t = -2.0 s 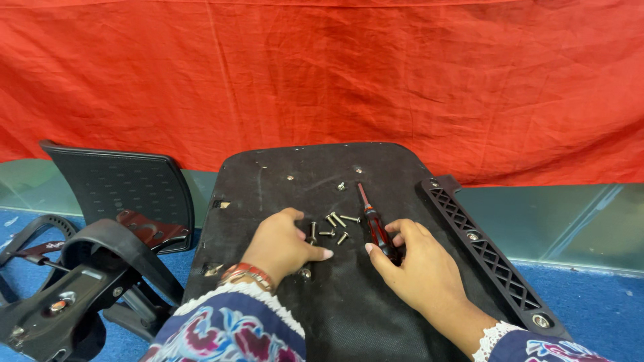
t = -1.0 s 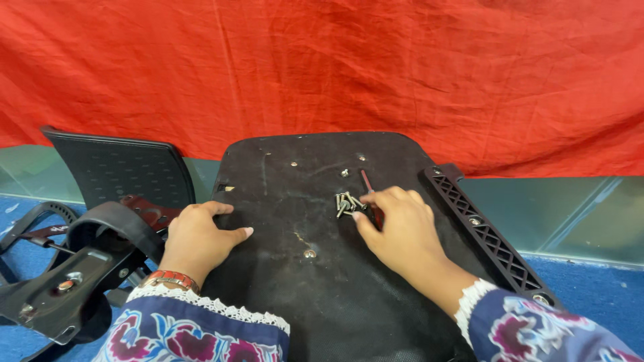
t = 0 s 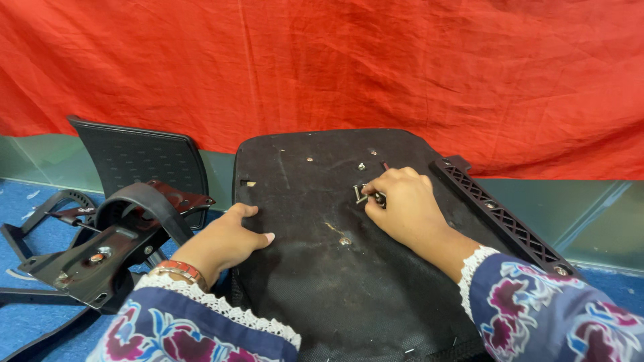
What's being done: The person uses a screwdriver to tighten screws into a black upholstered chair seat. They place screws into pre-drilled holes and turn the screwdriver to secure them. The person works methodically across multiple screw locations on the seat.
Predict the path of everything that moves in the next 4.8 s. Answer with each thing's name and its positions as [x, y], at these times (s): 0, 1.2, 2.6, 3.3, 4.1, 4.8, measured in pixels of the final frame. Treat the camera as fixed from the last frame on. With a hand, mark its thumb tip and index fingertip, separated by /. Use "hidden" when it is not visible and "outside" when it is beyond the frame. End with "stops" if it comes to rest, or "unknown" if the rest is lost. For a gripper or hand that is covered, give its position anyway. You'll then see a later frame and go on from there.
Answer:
single metal screw: [362, 198] [342, 254] [341, 259] [307, 232] [249, 217] [251, 216]
black upholstered chair seat with armrest: [368, 241] [388, 243] stops
left hand: [271, 238]/[254, 209] [296, 318]/[269, 268] [335, 265]/[335, 261] [301, 224]/[299, 229] [248, 207]/[250, 213] [259, 208]/[253, 210]
right hand: [370, 202]/[366, 193] [346, 258]/[341, 248] [344, 267]/[337, 252] [311, 244]/[314, 213] [302, 259]/[300, 246] [303, 256]/[303, 252]

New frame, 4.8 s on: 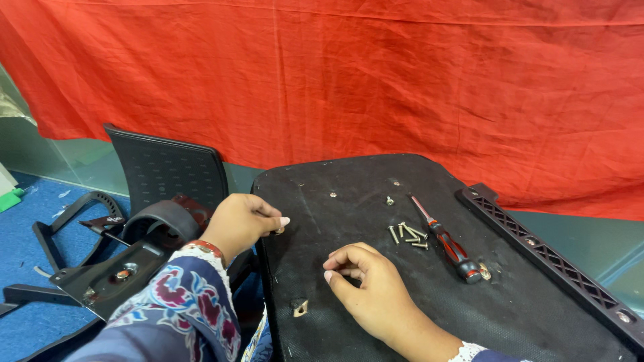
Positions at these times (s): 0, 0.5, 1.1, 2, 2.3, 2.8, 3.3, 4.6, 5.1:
single metal screw: [276, 228] hidden hidden hidden hidden [274, 227] hidden [289, 233] [290, 234]
left hand: [284, 221]/[278, 222] [287, 224]/[280, 223] [281, 224]/[281, 221] [284, 229]/[274, 223] [286, 227]/[270, 224] [282, 221]/[268, 226] [275, 226]/[272, 221] [315, 242]/[287, 217] [315, 244]/[287, 215]
right hand: [328, 275]/[327, 270] [328, 274]/[327, 271] [327, 275]/[325, 270] [326, 277]/[325, 274] [326, 278]/[324, 275] [325, 275]/[323, 270] [324, 275]/[323, 271] [287, 230]/[296, 226] [283, 228]/[309, 229]

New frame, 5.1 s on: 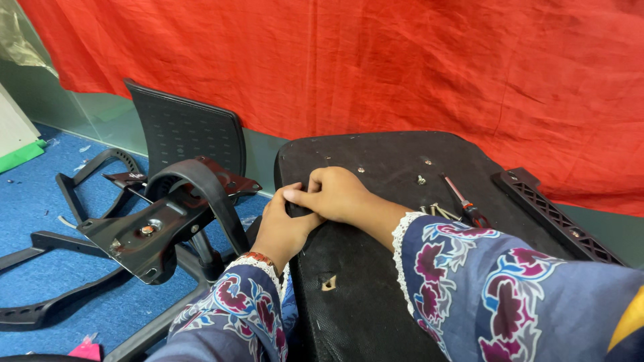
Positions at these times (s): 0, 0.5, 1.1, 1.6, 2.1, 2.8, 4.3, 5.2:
red and black screwdriver: [469, 207] [469, 207] [469, 207] [469, 207] [469, 207] [469, 207] [369, 146] [333, 131]
left hand: [326, 215]/[298, 185] [327, 215]/[299, 188] [323, 216]/[297, 186] [324, 215]/[295, 189] [324, 218]/[294, 185] [317, 210]/[304, 195] [325, 224]/[307, 195] [326, 223]/[310, 204]
right hand: [294, 197]/[319, 201] [294, 193]/[315, 192] [299, 205]/[313, 201] [299, 202]/[310, 194] [312, 179]/[316, 186] [352, 190]/[358, 186] [372, 130]/[386, 124] [327, 130]/[344, 98]

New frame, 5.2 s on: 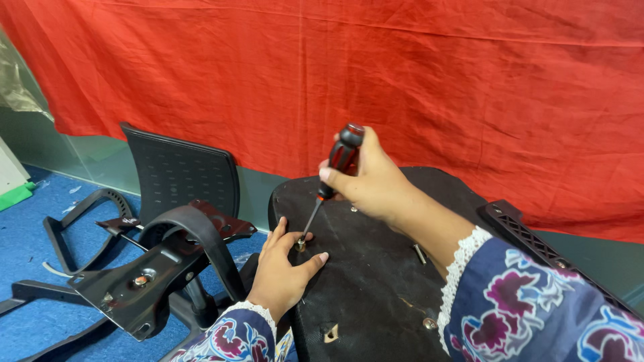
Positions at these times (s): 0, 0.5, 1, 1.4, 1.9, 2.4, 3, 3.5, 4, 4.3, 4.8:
red and black screwdriver: [332, 177] [319, 174] [330, 177] [338, 183] [334, 194] [342, 199] [335, 207] stops
single metal screw: [301, 245] [301, 245] [303, 245] [308, 259] [316, 267] [326, 276] [319, 286] stops
left hand: [325, 258]/[308, 239] [325, 259]/[309, 236] [321, 257]/[306, 235] [329, 269]/[307, 249] [325, 266]/[306, 218] [352, 164]/[343, 170] [348, 168]/[345, 142] [361, 146]/[359, 142] [358, 145]/[358, 141] [361, 137]/[357, 132] [366, 145]/[362, 137]
right hand: [324, 170]/[339, 139] [304, 173]/[315, 146] [322, 176]/[328, 157] [321, 185]/[343, 167] [315, 199]/[336, 171] [324, 201]/[332, 178] [318, 218]/[331, 192] [310, 215]/[321, 192] [310, 206]/[314, 179] [313, 201]/[315, 178] [313, 207]/[327, 187]

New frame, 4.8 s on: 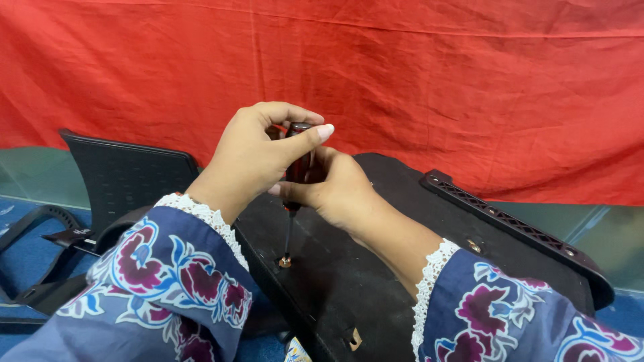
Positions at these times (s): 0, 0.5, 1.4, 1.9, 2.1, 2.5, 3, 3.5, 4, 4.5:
left hand: [320, 129]/[319, 125] [321, 127]/[317, 116] [323, 135]/[311, 136] [327, 138]/[313, 127] [329, 134]/[318, 129] [326, 129]/[307, 119] [329, 132]/[316, 135] [331, 133]/[314, 120] [322, 131]/[321, 122] [328, 135]/[319, 134]
right hand: [276, 189]/[290, 173] [278, 181]/[286, 165] [279, 190]/[291, 175] [280, 191]/[283, 174] [287, 190]/[291, 174] [281, 187]/[284, 173] [282, 191]/[288, 170] [280, 191]/[285, 169] [289, 192]/[291, 175] [284, 194]/[297, 177]

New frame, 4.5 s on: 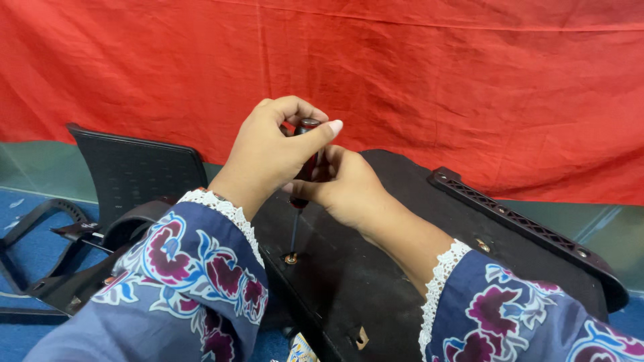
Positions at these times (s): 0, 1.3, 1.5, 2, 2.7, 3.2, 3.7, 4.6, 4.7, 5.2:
left hand: [331, 128]/[322, 127] [318, 117]/[309, 121] [330, 130]/[304, 127] [320, 124]/[299, 117] [318, 129]/[307, 128] [317, 125]/[308, 123] [313, 122]/[309, 120] [316, 122]/[309, 116] [306, 121]/[305, 117] [313, 281]/[305, 231]
right hand: [287, 187]/[299, 170] [282, 186]/[293, 173] [281, 186]/[291, 162] [285, 179]/[290, 155] [286, 177]/[296, 162] [284, 179]/[298, 162] [285, 176]/[290, 166] [289, 174]/[297, 163] [291, 167]/[293, 156] [297, 173]/[295, 145]

